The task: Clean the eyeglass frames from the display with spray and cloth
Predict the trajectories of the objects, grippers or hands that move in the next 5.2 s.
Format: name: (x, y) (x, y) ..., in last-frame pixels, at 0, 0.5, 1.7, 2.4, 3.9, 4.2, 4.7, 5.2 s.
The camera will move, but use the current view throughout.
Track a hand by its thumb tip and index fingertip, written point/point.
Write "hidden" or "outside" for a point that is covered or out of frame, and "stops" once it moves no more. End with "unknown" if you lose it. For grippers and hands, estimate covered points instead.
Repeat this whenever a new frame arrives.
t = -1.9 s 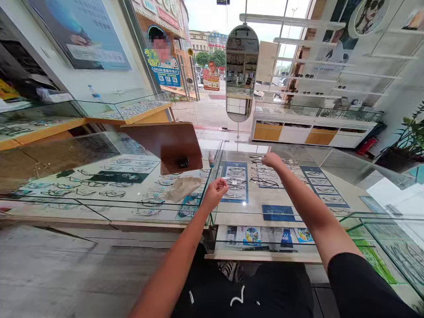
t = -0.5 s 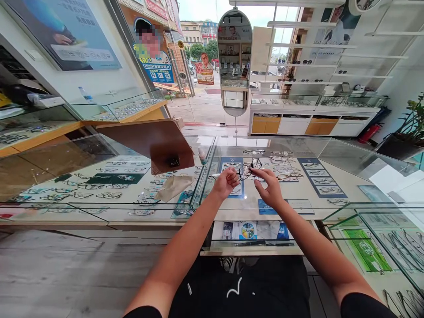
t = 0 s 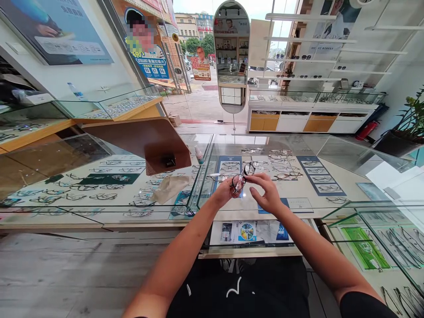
black round eyeglasses: (243, 176) (244, 180) (257, 191) (255, 182) (270, 171) (266, 173) (263, 176) (261, 179)
small spray bottle: (199, 155) (199, 155) (199, 155) (199, 155) (196, 155) (197, 155) (215, 169) (218, 176)
left hand: (241, 177)/(240, 185) (244, 182)/(241, 187) (226, 174)/(224, 184) (241, 180)/(239, 183) (207, 154)/(196, 149) (208, 154)/(201, 154) (217, 154)/(218, 173) (204, 156)/(218, 186)
right hand: (251, 188)/(244, 178) (251, 185)/(248, 182) (257, 191)/(258, 193) (258, 183)/(257, 183) (273, 172)/(273, 170) (269, 173)/(270, 174) (265, 175)/(267, 177) (265, 179)/(266, 179)

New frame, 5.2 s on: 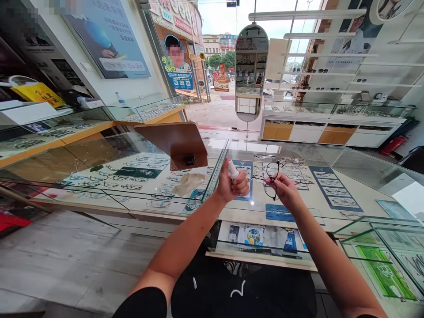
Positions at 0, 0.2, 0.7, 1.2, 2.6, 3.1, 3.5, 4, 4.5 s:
small spray bottle: (233, 173) (241, 174) (251, 175) (251, 181) (210, 162) stops
beige cleaning cloth: (188, 184) (188, 184) (188, 184) (188, 184) (188, 184) (193, 181) (197, 179) (203, 182) (253, 187)
left hand: (223, 155)/(232, 182) (235, 159)/(244, 182) (261, 170)/(251, 181) (262, 178)/(250, 188) (215, 164)/(209, 157) (199, 181)/(200, 176) (201, 184)/(200, 183) (201, 163)/(206, 168) (250, 170)/(249, 174)
right hand: (275, 180)/(276, 181) (273, 182)/(273, 183) (269, 185)/(268, 185) (274, 181)/(273, 181) stops

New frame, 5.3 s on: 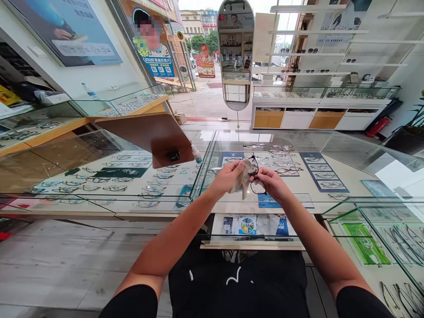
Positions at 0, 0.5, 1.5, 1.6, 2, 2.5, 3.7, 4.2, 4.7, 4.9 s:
beige cleaning cloth: (242, 178) (243, 177) (242, 178) (242, 178) (241, 180) (244, 180) (247, 176) (250, 172) (241, 176) (239, 169)
left hand: (247, 162)/(249, 169) (254, 171)/(249, 168) (251, 164)/(250, 165) (254, 171)/(252, 166) (252, 163)/(252, 167) (251, 167)/(249, 169) (256, 164)/(250, 169) (257, 167)/(254, 168) (244, 158)/(240, 156) (239, 153)/(236, 155)

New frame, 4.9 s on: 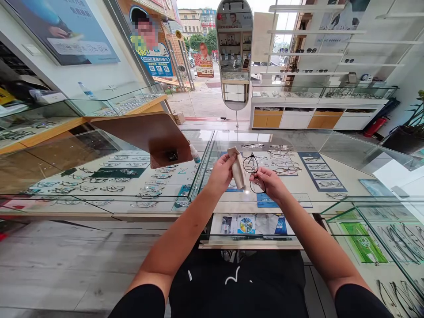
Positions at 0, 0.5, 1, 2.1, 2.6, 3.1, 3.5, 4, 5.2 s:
black round eyeglasses: (254, 174) (254, 175) (253, 176) (263, 166) stops
beige cleaning cloth: (237, 170) (243, 165) (247, 166) (243, 172) (251, 190) (253, 198) (247, 200) (254, 194) (257, 190)
left hand: (238, 153)/(234, 155) (248, 164)/(238, 154) (257, 166)/(251, 166) (240, 165)/(239, 158) (249, 171)/(251, 174) (259, 173)/(260, 180) (260, 175)/(253, 181) (259, 179)/(257, 179) (259, 168)/(263, 171)
right hand: (257, 172)/(257, 177) (256, 173)/(256, 177) (254, 176)/(252, 179) (266, 165)/(266, 169) (266, 164)/(267, 168) (264, 166)/(265, 170) stops

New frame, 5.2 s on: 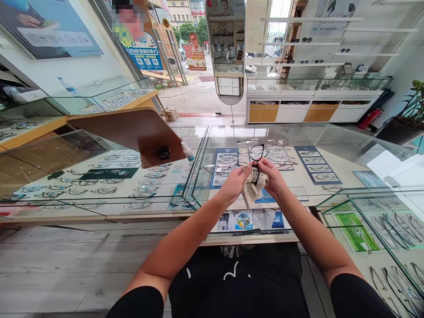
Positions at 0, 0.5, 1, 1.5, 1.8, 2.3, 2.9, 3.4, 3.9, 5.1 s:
beige cleaning cloth: (252, 187) (252, 185) (253, 184) (251, 184) (245, 183) (241, 164) (258, 190) (258, 187) (253, 187) (247, 191)
left hand: (254, 165)/(258, 168) (260, 174)/(258, 172) (258, 169)/(258, 169) (253, 164)/(256, 167) (242, 161)/(250, 167) (242, 165)/(249, 155) (260, 172)/(259, 171) (261, 171)/(259, 170) (251, 163)/(256, 169) (249, 163)/(254, 167)

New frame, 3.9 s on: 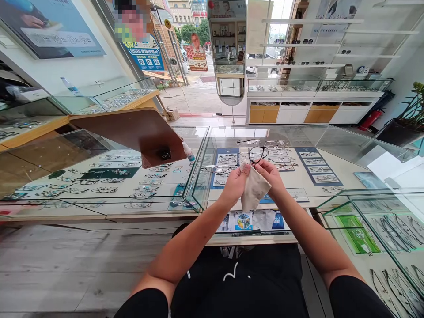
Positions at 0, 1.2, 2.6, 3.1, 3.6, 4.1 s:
black round eyeglasses: (255, 163) (254, 164) (255, 166) (252, 172) (244, 192) (239, 167)
beige cleaning cloth: (254, 188) (247, 192) (168, 165) (180, 178) (167, 180) (167, 180)
left hand: (251, 164)/(257, 170) (249, 164)/(254, 168) (173, 165)/(170, 164) (190, 177)/(183, 166) (236, 198)/(232, 168) (232, 175)/(221, 152)
right hand: (256, 165)/(257, 168) (256, 166)/(256, 167) (259, 165)/(259, 169) (255, 169)/(255, 172) (245, 188)/(247, 192) (245, 156)/(243, 167)

